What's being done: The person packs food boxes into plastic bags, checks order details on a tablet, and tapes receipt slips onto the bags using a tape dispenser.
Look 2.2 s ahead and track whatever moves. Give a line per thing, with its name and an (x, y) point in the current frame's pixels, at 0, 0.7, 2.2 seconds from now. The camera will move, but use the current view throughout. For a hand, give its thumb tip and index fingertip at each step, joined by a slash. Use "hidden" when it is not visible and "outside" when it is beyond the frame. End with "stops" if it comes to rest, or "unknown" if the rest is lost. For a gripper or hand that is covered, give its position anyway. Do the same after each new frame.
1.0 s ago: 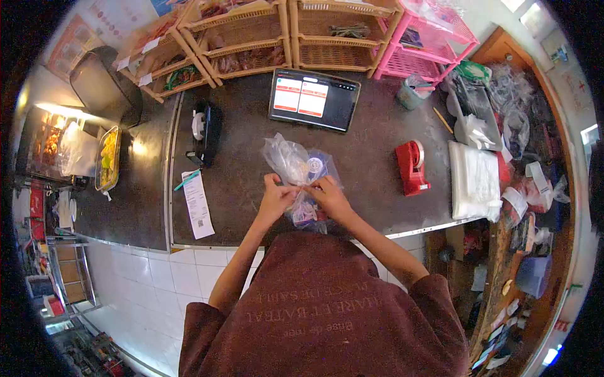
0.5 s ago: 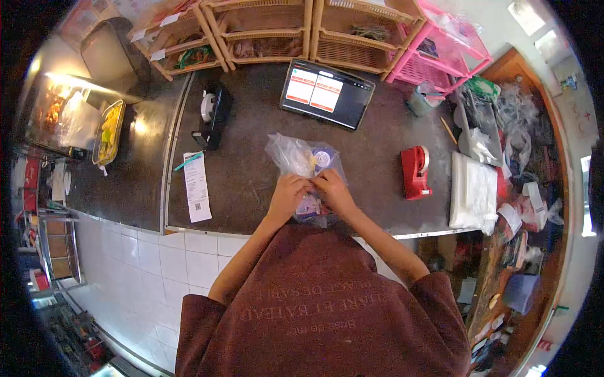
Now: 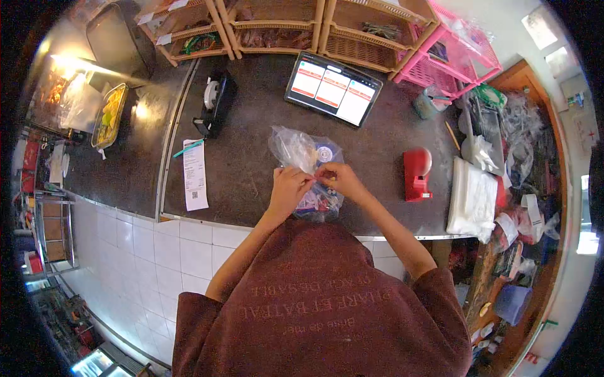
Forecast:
left hand: (313, 183)/(310, 181) (317, 183)/(314, 179) (204, 153)/(181, 161)
right hand: (320, 180)/(317, 175) (322, 181)/(323, 178) (399, 195)/(400, 192)

